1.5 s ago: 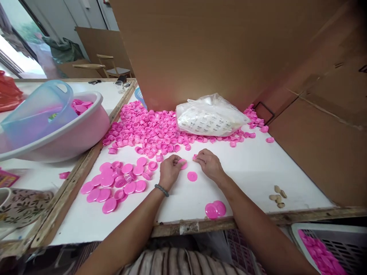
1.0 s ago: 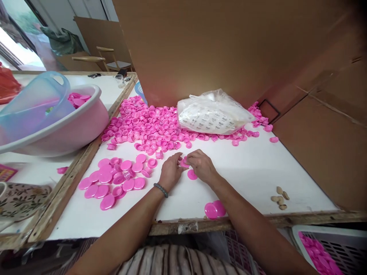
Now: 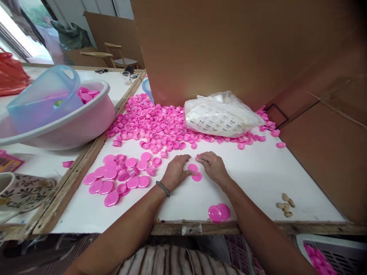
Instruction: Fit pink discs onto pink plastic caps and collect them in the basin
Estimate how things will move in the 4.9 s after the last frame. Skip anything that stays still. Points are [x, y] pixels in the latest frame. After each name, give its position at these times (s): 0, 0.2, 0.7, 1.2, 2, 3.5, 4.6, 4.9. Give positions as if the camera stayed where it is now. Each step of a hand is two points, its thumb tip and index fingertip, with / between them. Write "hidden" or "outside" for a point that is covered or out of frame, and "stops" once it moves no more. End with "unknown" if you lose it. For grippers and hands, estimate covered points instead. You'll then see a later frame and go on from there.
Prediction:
pink plastic disc: [193, 169] [193, 167] [188, 166] [192, 165] [190, 166] [190, 166] [178, 169] [157, 181]
small pink plastic cap: [198, 157] [195, 163] [189, 164] hidden hidden hidden hidden hidden
left hand: [195, 171]/[192, 159] [193, 171]/[193, 161] [191, 169]/[192, 159] [193, 165]/[189, 162] [192, 161]/[185, 161] [190, 161]/[187, 163] [182, 167]/[178, 169] [195, 174]/[192, 168]
right hand: [198, 160]/[196, 163] [199, 163]/[195, 167] [197, 168]/[192, 174] [196, 159]/[192, 154] [190, 169]/[189, 162] [190, 168]/[193, 166] [198, 161]/[198, 158] [199, 160]/[196, 158]

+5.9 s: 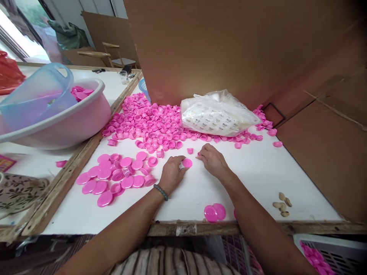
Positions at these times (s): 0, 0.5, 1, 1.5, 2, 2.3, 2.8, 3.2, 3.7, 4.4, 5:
pink plastic disc: [210, 214] [210, 214] [210, 214] [210, 214] [210, 214] [210, 214] [210, 214] [210, 214] [210, 214] [167, 170] [173, 169]
pink plastic disc: [219, 212] [219, 212] [219, 212] [219, 212] [219, 212] [219, 212] [219, 212] [219, 212] [195, 180] [191, 176] [191, 176]
pink plastic disc: hidden hidden hidden hidden hidden hidden hidden hidden [197, 177] [194, 168] [194, 168]
small pink plastic cap: [199, 155] [187, 160] hidden hidden hidden hidden hidden hidden hidden hidden hidden
left hand: [186, 167]/[186, 159] [186, 166]/[185, 157] [187, 164]/[185, 159] [189, 163]/[183, 165] [191, 164]/[180, 163] [190, 166]/[181, 162] [185, 167]/[181, 163] [191, 172]/[189, 163] [158, 170]/[159, 171] [165, 173]/[162, 171] [178, 171]/[170, 163]
right hand: [198, 156]/[199, 159] [192, 162]/[190, 168] [188, 159]/[185, 159] [189, 168]/[185, 164] [187, 169]/[183, 167] [186, 170]/[184, 169] [186, 169]/[186, 173] [230, 195]/[234, 188] [194, 183]/[198, 181] [188, 156]/[189, 159] [190, 155]/[191, 160]

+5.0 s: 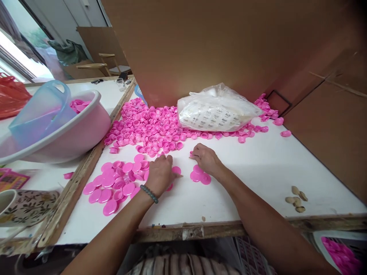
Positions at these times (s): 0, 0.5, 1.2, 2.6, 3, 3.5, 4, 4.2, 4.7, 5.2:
pink plastic disc: [176, 171] [183, 163] [183, 155] [177, 160] [178, 161] [180, 162] stops
left hand: [181, 173]/[173, 165] [185, 166]/[179, 162] [184, 158]/[180, 152] [181, 163]/[179, 155] [181, 163]/[179, 155] [185, 160]/[178, 159] [185, 161]/[177, 162] [185, 161]/[177, 160] [182, 164]/[177, 160] [182, 162]/[177, 159]
right hand: [192, 156]/[194, 161] [190, 157]/[192, 162] [190, 158]/[191, 164] [187, 160]/[182, 166] [187, 161]/[182, 165] [184, 160]/[180, 156] [182, 167]/[180, 162] [181, 166]/[180, 161] [180, 169]/[179, 168] [183, 154]/[179, 147]

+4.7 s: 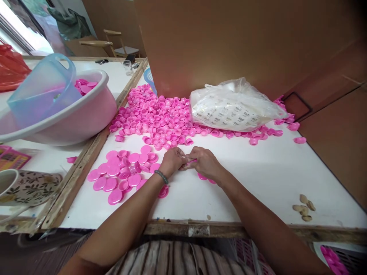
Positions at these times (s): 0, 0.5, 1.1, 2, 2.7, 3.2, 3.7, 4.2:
pink plastic disc: [190, 160] [190, 161] [173, 152] stops
pink plastic disc: [202, 176] [202, 176] [203, 174] [195, 157] [192, 158] [195, 162] stops
small pink plastic cap: hidden [188, 141] [201, 150] [198, 152] [194, 155] hidden hidden hidden
left hand: [189, 160]/[184, 155] [190, 158]/[185, 155] [204, 170]/[197, 165] [196, 163]/[192, 156] [193, 163]/[191, 152] [197, 161]/[187, 158] [196, 159]/[187, 158] [198, 163]/[188, 159]
right hand: [187, 164]/[185, 164] [192, 150]/[188, 142] [203, 149]/[200, 149] [200, 154]/[197, 157] [198, 157]/[197, 164] [194, 167]/[189, 161] [192, 165]/[193, 165] [191, 167]/[195, 169]

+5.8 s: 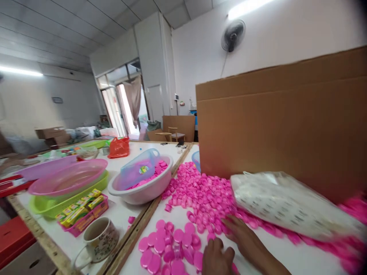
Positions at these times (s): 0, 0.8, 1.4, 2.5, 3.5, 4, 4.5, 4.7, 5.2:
pink plastic disc: hidden outside [243, 266] [240, 264] [241, 268] [246, 272] outside outside [233, 272]
small pink plastic cap: hidden [264, 248] [267, 241] [245, 259] hidden hidden hidden hidden hidden
left hand: [235, 273]/[236, 266] outside/[264, 267] outside/[248, 262] outside/[242, 247] [250, 265]/[238, 258] [256, 271]/[243, 260] outside/[243, 265] outside/[243, 266] [246, 269]/[237, 259]
right hand: [232, 235]/[222, 225] [269, 256]/[266, 259] [268, 243]/[269, 253] outside [244, 270]/[244, 268] outside/[248, 271] outside outside [276, 256]/[277, 259]

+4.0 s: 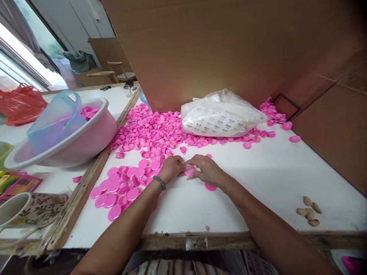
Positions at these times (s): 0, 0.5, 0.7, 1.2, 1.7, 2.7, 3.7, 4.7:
pink plastic disc: [190, 171] [190, 175] [190, 174] [181, 175] [171, 172] [171, 172] hidden hidden
pink plastic disc: [210, 186] [210, 186] [210, 186] [210, 186] [196, 171] [190, 169] [193, 170] [197, 173]
left hand: [193, 169]/[185, 167] [195, 173]/[185, 170] [195, 172]/[185, 170] [186, 172]/[180, 169] [200, 175]/[199, 170] [189, 173]/[191, 162] [194, 171]/[187, 167] [200, 173]/[191, 171]
right hand: [187, 176]/[188, 171] [191, 178]/[196, 178] [192, 176]/[197, 180] [208, 155]/[209, 157] [208, 158]/[207, 160] [198, 173]/[196, 179] [192, 176]/[198, 175] [196, 181]/[193, 172]

